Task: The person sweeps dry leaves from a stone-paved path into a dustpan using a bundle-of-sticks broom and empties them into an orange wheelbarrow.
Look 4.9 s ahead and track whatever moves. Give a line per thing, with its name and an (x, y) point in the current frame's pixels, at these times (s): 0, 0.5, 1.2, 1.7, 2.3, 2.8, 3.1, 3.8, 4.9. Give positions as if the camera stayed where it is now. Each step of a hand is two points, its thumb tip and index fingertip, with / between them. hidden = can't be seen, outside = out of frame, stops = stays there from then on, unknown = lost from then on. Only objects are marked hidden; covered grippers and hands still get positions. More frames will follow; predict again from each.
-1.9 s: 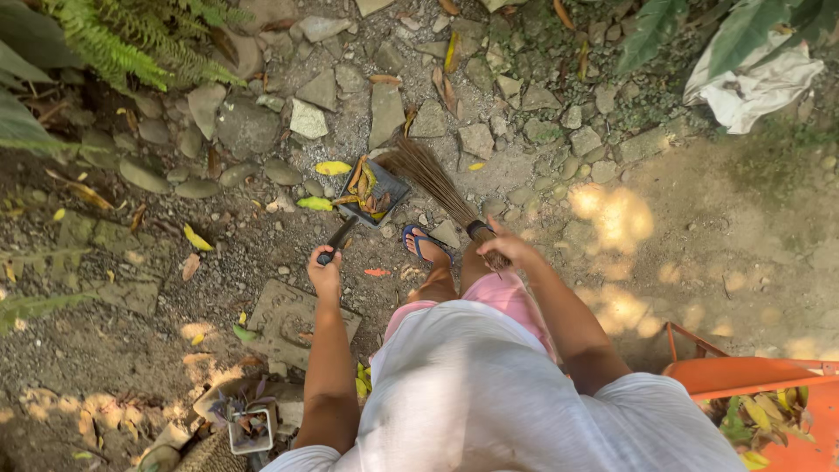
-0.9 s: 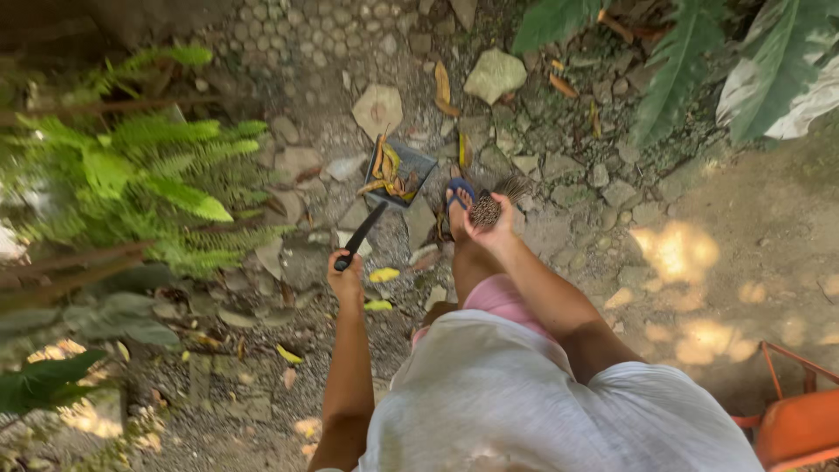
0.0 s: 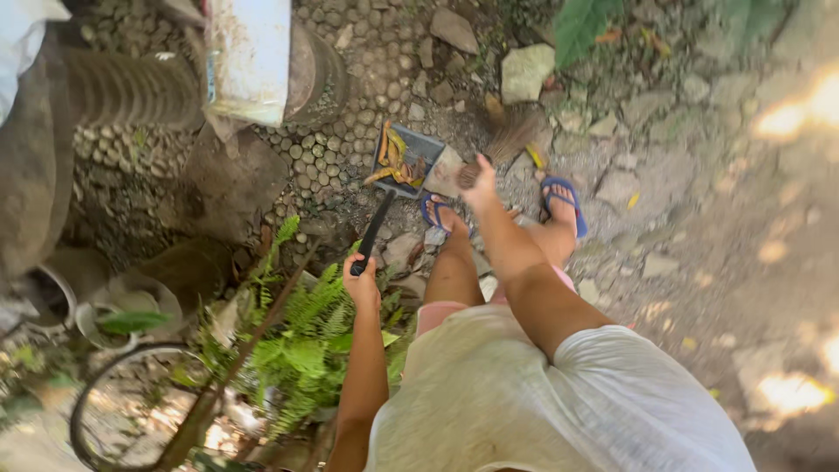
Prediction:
stick broom: (498, 144) (494, 143) (594, 181) (596, 132) outside outside outside (600, 68) (684, 24)
grey dustpan with long black handle: (405, 164) (414, 139) (489, 65) (506, 28) outside outside outside outside (591, 39)
bunch of yellow and brown dry leaves: (397, 160) (409, 132) (487, 54) (506, 15) outside outside outside outside hidden
tan dry leaf: (494, 108) (548, 154) (586, 188) stops
left hand: (371, 258)/(364, 259) (356, 212)/(347, 210) (402, 107)/(395, 93) (407, 30)/(404, 8) outside outside outside outside (484, 27)/(487, 12)
right hand: (479, 148)/(470, 159) (480, 152)/(477, 156) (559, 152)/(551, 154) (525, 99)/(526, 106) outside outside outside (514, 29)/(515, 35) (605, 13)/(598, 18)

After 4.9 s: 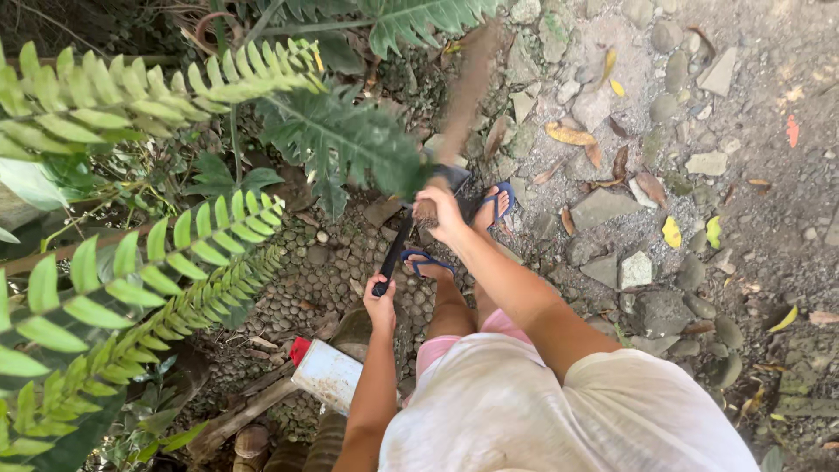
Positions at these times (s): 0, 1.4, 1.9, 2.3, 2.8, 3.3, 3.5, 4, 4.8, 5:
stick broom: (459, 121) (557, 95) (561, 164) (532, 165) (547, 132) (618, 164) (647, 184) (624, 228) (692, 191) (697, 234)
grey dustpan with long black handle: (437, 184) (440, 167) (432, 189) (454, 177) (498, 171) (535, 136) (552, 109) (642, 45) (761, 23) (768, 45)
bunch of yellow and brown dry leaves: hidden (427, 154) (438, 157) (448, 160) (494, 164) (533, 128) (551, 101) (641, 38) (764, 19) (771, 41)
tan dry leaf: (569, 134) (569, 134) (569, 134) (569, 134) (569, 134) (582, 150) hidden hidden hidden hidden
orange dry leaf: hidden hidden (624, 37) (655, 69) (655, 69) hidden hidden hidden hidden hidden
left hand: (394, 277)/(385, 275) (399, 275)/(391, 272) (389, 275)/(378, 270) (398, 266)/(391, 262) (433, 248)/(430, 243) (454, 217)/(452, 211) (462, 190)/(461, 185) (525, 94)/(524, 78) outside outside
right hand: (422, 191)/(424, 192) (506, 140)/(511, 140) (546, 196)/(544, 200) (553, 198)/(551, 198) (557, 191)/(558, 190) (614, 227)/(622, 209) (641, 230)/(629, 226) (642, 247)/(614, 249) (641, 214)/(649, 218) (604, 264)/(646, 281)

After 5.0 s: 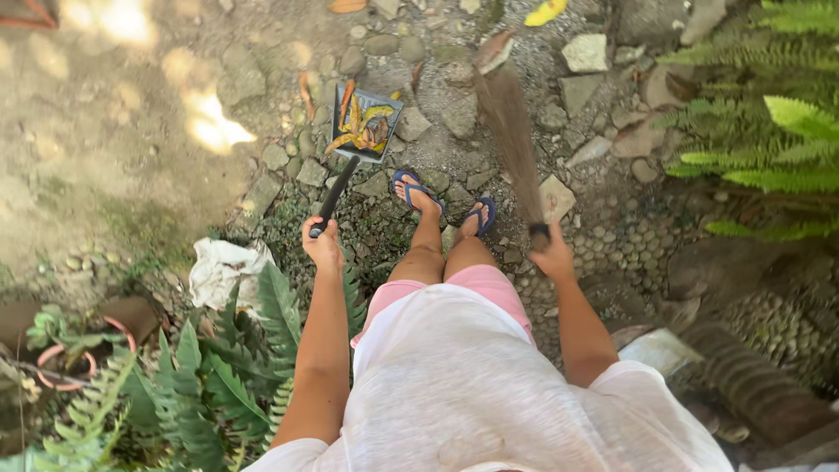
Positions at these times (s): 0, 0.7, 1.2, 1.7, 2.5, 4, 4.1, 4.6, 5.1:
stick broom: (515, 151) (557, 186) (536, 176) (497, 182) (515, 160) (480, 105) (461, 97) (476, 76) (515, 111)
grey dustpan with long black handle: (363, 127) (394, 116) (388, 132) (403, 130) (374, 142) (377, 129) (377, 126) (396, 103) (441, 92)
bunch of yellow and brown dry leaves: (361, 126) (392, 114) (386, 130) (401, 128) (373, 140) (376, 128) (375, 124) (395, 101) (439, 92)
left hand: (333, 219)/(318, 217) (347, 206)/(334, 204) (343, 214)/(329, 210) (350, 212)/(337, 208) (336, 229)/(324, 228) (337, 221)/(324, 220) (336, 219)/(324, 216) (362, 213)/(350, 213) (393, 189)/(381, 188)
right hand: (527, 249)/(551, 207) (542, 279)/(573, 250) (549, 292)/(569, 253) (538, 293)/(547, 251) (515, 256)/(538, 222) (473, 156)/(472, 164) (484, 174)/(482, 176) (484, 166)/(502, 134) (533, 175)/(538, 163)

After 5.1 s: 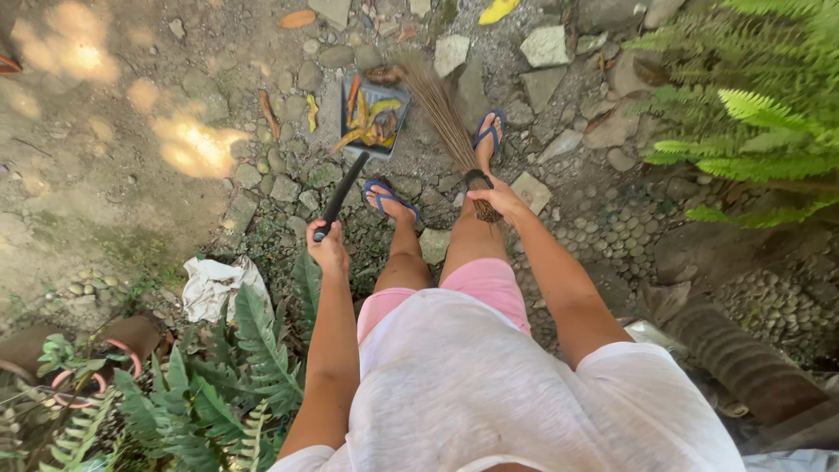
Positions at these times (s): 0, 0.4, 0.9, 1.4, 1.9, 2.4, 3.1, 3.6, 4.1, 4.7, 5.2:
stick broom: (448, 134) (440, 146) (413, 117) (475, 74) (552, 47) (686, 163) (726, 109) (748, 83) (740, 102) (726, 105) (731, 94)
grey dustpan with long black handle: (372, 122) (349, 133) (297, 147) (351, 123) (431, 56) outside outside outside outside outside outside
bunch of yellow and brown dry leaves: (370, 122) (346, 133) (296, 147) (350, 121) (430, 56) outside outside outside outside outside outside
left hand: (335, 222)/(322, 222) (318, 240)/(306, 241) (299, 259)/(288, 264) (332, 234)/(324, 239) (385, 174)/(375, 175) (443, 109)/(433, 102) (493, 76)/(486, 61) (485, 74)/(478, 58) (465, 81)/(455, 68) (471, 82)/(460, 68) (474, 81)/(465, 68)
right hand: (470, 197)/(479, 181) (451, 173)/(455, 178) (434, 139)/(438, 119) (479, 120)/(492, 97) (549, 77)/(541, 88) (654, 169)/(640, 179) (696, 191)/(721, 165) (695, 173)/(736, 160) (702, 180)/(741, 166) (681, 170)/(702, 169) (687, 183)/(716, 177)

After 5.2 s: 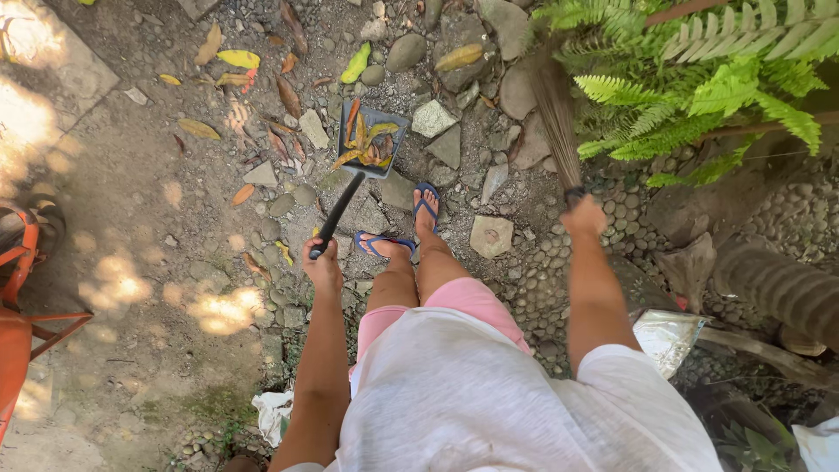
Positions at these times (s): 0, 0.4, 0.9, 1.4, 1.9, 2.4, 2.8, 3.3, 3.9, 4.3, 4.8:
stick broom: (558, 131) (522, 147) (505, 174) (505, 183) (449, 156) (391, 157) (379, 179) (301, 276) (282, 300) (277, 339) (248, 382)
grey dustpan with long black handle: (370, 142) (364, 144) (367, 144) (367, 149) (355, 157) (324, 176) (269, 227) (202, 309) (231, 371) (251, 402) (277, 413)
bunch of yellow and brown dry leaves: (367, 142) (361, 144) (365, 144) (364, 149) (352, 158) (322, 177) (268, 228) (202, 309) (231, 371) (251, 402) (278, 415)
yellow-brown dry leaf: (459, 58) (353, 19) (346, 19) stops
left hand: (332, 242)/(318, 239) (328, 242)/(314, 240) (329, 237)/(314, 234) (329, 242)/(316, 239) (326, 252)/(312, 251) (317, 270)/(302, 274) (297, 329)/(289, 336) (275, 387)/(272, 395) (298, 427)/(296, 435) (324, 446)/(325, 452) (350, 441)/(353, 446)
right hand: (564, 218)/(588, 200) (576, 245)/(584, 213) (573, 284)/(580, 248) (571, 285)/(579, 251) (516, 239)/(521, 214) (429, 209)/(435, 200) (379, 188)/(388, 193) (326, 279)/(338, 270) (300, 311)/(309, 288) (300, 348)/(298, 316) (272, 381)/(272, 365)

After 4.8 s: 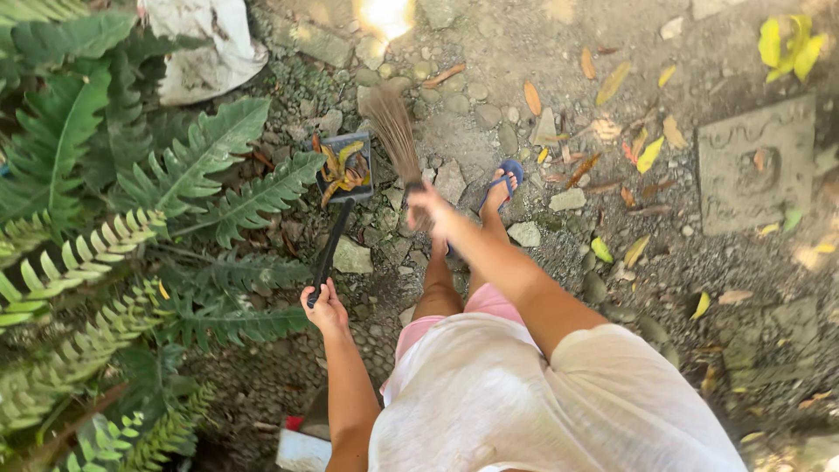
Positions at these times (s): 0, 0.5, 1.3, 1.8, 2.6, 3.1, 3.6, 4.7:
stick broom: (399, 147) (468, 126) (565, 92) (363, 2) outside outside outside outside
grey dustpan with long black handle: (343, 170) (371, 162) (397, 67) (347, 54) outside outside outside outside
bunch of yellow and brown dry leaves: (341, 170) (371, 162) (397, 70) (343, 54) outside outside outside outside
left hand: (320, 282)/(314, 287) (348, 266)/(341, 269) (355, 187)/(344, 188) (302, 171)/(288, 167) (270, 36)/(252, 21) outside (372, 47)/(359, 33) outside
right hand: (410, 199)/(413, 182) (465, 171)/(473, 159) (559, 111)/(559, 117) (397, 42)/(402, 36) (579, 24)/(560, 36) outside outside outside

